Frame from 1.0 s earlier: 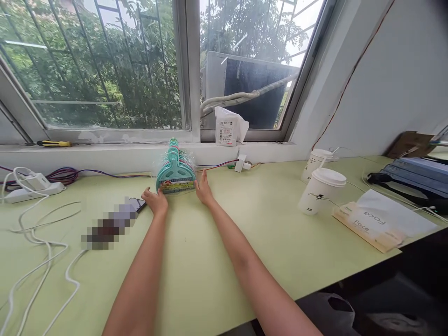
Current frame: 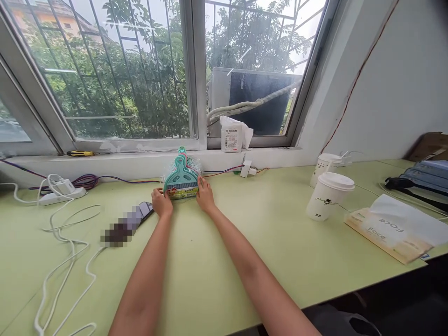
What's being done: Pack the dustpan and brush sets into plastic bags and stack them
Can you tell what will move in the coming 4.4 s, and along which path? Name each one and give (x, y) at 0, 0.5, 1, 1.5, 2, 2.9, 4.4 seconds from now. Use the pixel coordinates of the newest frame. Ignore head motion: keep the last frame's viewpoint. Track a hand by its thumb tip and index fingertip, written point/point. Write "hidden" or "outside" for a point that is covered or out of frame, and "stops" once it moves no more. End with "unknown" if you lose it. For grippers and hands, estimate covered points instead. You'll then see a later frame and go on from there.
teal dustpan: (181, 181) (181, 182) (182, 182) (182, 182) (182, 182) (180, 182) (194, 205)
small teal brush with blue bristles: (181, 179) (181, 180) (182, 180) (182, 180) (182, 180) (180, 180) (193, 204)
yellow printed label card: (182, 192) (181, 193) (183, 193) (183, 193) (183, 193) (182, 194) (204, 215)
clear plastic bag: (181, 178) (181, 180) (182, 180) (182, 180) (182, 180) (180, 180) (188, 204)
left hand: (165, 192)/(161, 189) (165, 199)/(165, 194) (165, 205)/(169, 201) (169, 207)/(173, 201) (172, 207)/(175, 202) (174, 206)/(174, 206) (191, 212)/(187, 203)
right hand: (198, 192)/(197, 177) (196, 192)/(200, 177) (214, 198)/(213, 191) (212, 203)/(207, 198) (209, 204)/(205, 199) (203, 195)/(202, 191) (213, 209)/(211, 215)

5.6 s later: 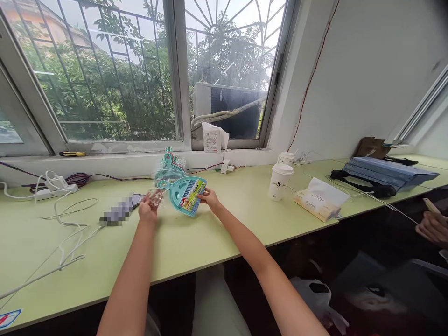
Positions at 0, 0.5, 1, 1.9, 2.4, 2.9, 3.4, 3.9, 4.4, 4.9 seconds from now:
teal dustpan: (186, 194) (199, 187) (193, 189) (192, 195) (193, 197) (188, 215) (190, 217) (190, 222) (197, 219) (209, 215)
small teal brush with blue bristles: (184, 193) (196, 186) (191, 188) (190, 198) (201, 196) (223, 205) (222, 203) (208, 206) (211, 208) (205, 215)
yellow printed label card: (193, 197) (203, 190) (199, 191) (229, 189) stops
clear plastic bag: (155, 197) (119, 198) (107, 212) stops
left hand: (148, 196)/(152, 190) (137, 202)/(115, 200) (177, 190)/(173, 185) (185, 194)/(183, 185) (187, 194)/(188, 182) (171, 201)/(170, 205) (177, 201)/(174, 207) (180, 203)/(178, 207) (185, 204)/(185, 209) (191, 202)/(193, 208)
right hand: (196, 195)/(199, 190) (206, 192)/(209, 188) (202, 193)/(205, 189) (197, 191)/(196, 189) (203, 185)/(204, 187) (215, 199)/(219, 197) (215, 197)/(218, 195) (202, 199)/(205, 198) (202, 202)/(207, 202) (199, 205)/(204, 204)

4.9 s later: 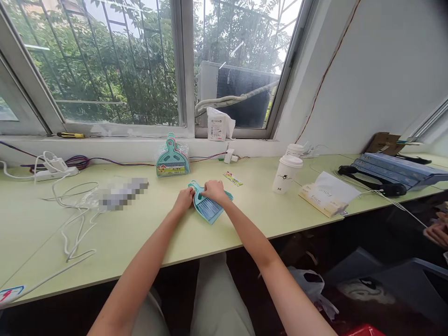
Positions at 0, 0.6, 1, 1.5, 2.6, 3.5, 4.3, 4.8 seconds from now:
teal dustpan: (211, 204) (208, 198) (208, 198) (207, 192) (181, 182) (189, 181) (198, 178) (200, 178)
small teal brush with blue bristles: (206, 204) (207, 201) (206, 201) (203, 193) (180, 182) (185, 180) (196, 177) (197, 177)
yellow printed label card: (233, 178) (233, 178) (233, 178) (233, 178) (211, 189) (197, 185) (205, 180) (206, 180)
clear plastic bag: (105, 197) (105, 197) (105, 197) (105, 197) (105, 197) (105, 197) (105, 197) (147, 204)
left hand: (193, 190)/(195, 197) (186, 195)/(192, 197) (187, 196)/(192, 198) (200, 187)/(196, 181) (176, 184)/(171, 180) (190, 186)/(184, 179) (153, 180)/(149, 176) (177, 190)/(178, 188)
right hand: (201, 194)/(206, 193) (197, 195)/(199, 193) (197, 195)/(199, 194) (203, 179)/(203, 180) (212, 188)/(212, 185) (192, 186)/(195, 176) (206, 181)/(208, 177) (207, 181)/(209, 177)

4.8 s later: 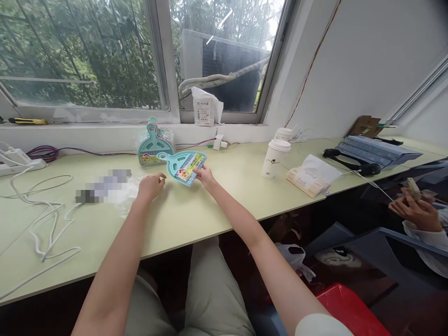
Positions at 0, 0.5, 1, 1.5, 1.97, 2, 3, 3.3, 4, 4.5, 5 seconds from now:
teal dustpan: (186, 166) (186, 167) (185, 168) (177, 173) (174, 177) (174, 178) (184, 162) (181, 165) (184, 160) stops
small teal brush with blue bristles: (183, 165) (183, 166) (183, 167) (173, 172) (171, 176) (171, 176) (181, 160) (178, 163) (181, 158) stops
yellow printed label card: (190, 168) (191, 168) (191, 169) (184, 173) (178, 177) (178, 178) (189, 167) (186, 167) (189, 167) (190, 165) (186, 170)
clear plastic bag: (127, 196) (139, 198) (136, 191) (128, 191) (146, 170) (146, 171) (138, 155) (146, 154) (167, 154) (173, 151) (178, 155)
left hand: (162, 180)/(164, 178) (168, 188)/(174, 183) (156, 183)/(156, 182) (142, 176)/(142, 177) (161, 172)/(163, 167) (163, 172)/(165, 167) (146, 161)/(150, 157) (146, 161)/(149, 158) (178, 169)/(183, 166) (179, 168)/(185, 165) (179, 172)/(177, 167)
right hand: (194, 169)/(196, 165) (194, 169)/(196, 164) (193, 170)/(195, 165) (186, 174)/(187, 169) (182, 178)/(183, 173) (181, 178)/(182, 173) (191, 168)/(195, 164) (189, 169)/(191, 165) (190, 167)/(193, 165) (190, 166)/(194, 162) (199, 161)/(199, 161)

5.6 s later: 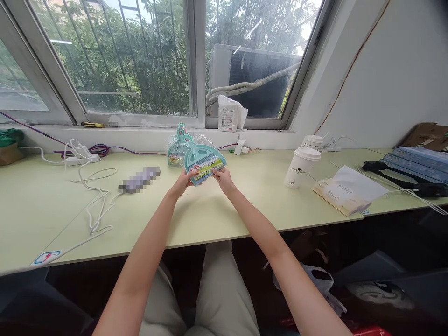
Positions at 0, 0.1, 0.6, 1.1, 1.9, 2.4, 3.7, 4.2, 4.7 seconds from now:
teal dustpan: (204, 162) (207, 159) (205, 162) (191, 164) (202, 169) (210, 162) (212, 144) (218, 149) (223, 147)
small teal brush with blue bristles: (202, 161) (205, 157) (203, 160) (190, 162) (201, 167) (210, 160) (212, 144) (218, 147) (223, 146)
yellow printed label card: (207, 170) (210, 166) (208, 168) (193, 170) (203, 175) (209, 171) (212, 150) (217, 155) (222, 154)
clear plastic bag: (201, 159) (204, 156) (203, 159) (190, 163) (202, 168) (210, 161) (212, 144) (218, 148) (223, 147)
left hand: (199, 172)/(200, 167) (203, 174)/(208, 170) (200, 172)/(197, 166) (184, 172)/(186, 170) (200, 180)/(199, 174) (200, 175)/(197, 170) (208, 154)/(198, 148) (209, 158)/(202, 149) (212, 158)/(209, 155)
right hand: (212, 168)/(215, 164) (214, 167)/(218, 163) (212, 168)/(214, 165) (211, 174)/(207, 166) (216, 169)/(216, 167) (219, 169)/(226, 166) (219, 150)/(224, 143) (225, 149)/(231, 147) (228, 156)/(232, 152)

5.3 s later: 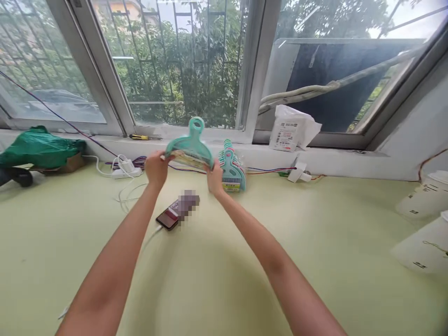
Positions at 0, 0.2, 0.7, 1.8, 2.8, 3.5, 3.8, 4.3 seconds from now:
teal dustpan: (190, 152) (174, 159) (184, 158) (187, 160) stops
small teal brush with blue bristles: (190, 151) (174, 158) (184, 156) (187, 159) stops
yellow printed label card: (189, 161) (174, 167) (184, 165) (187, 168) stops
clear plastic bag: (190, 151) (174, 158) (184, 157) (187, 159) stops
teal dustpan and brush set: (230, 175) (230, 175) (230, 175) (238, 186) (258, 208) (251, 225) (262, 216) (264, 206)
clear plastic bag: (230, 174) (230, 174) (230, 174) (237, 183) (251, 204) (238, 218) (199, 200) (184, 211)
left hand: (171, 156)/(170, 155) (158, 166)/(159, 166) (173, 168)/(172, 167) (229, 191)/(224, 181) (230, 203)/(231, 206) (226, 208)/(223, 205) (191, 198)/(192, 196) (225, 199)/(222, 192)
right hand: (206, 165)/(208, 161) (188, 168)/(188, 165) (196, 167)/(200, 160) (248, 189)/(248, 187) (268, 214)/(270, 206) (269, 228)/(262, 215) (276, 218)/(273, 209) (273, 212)/(274, 205)

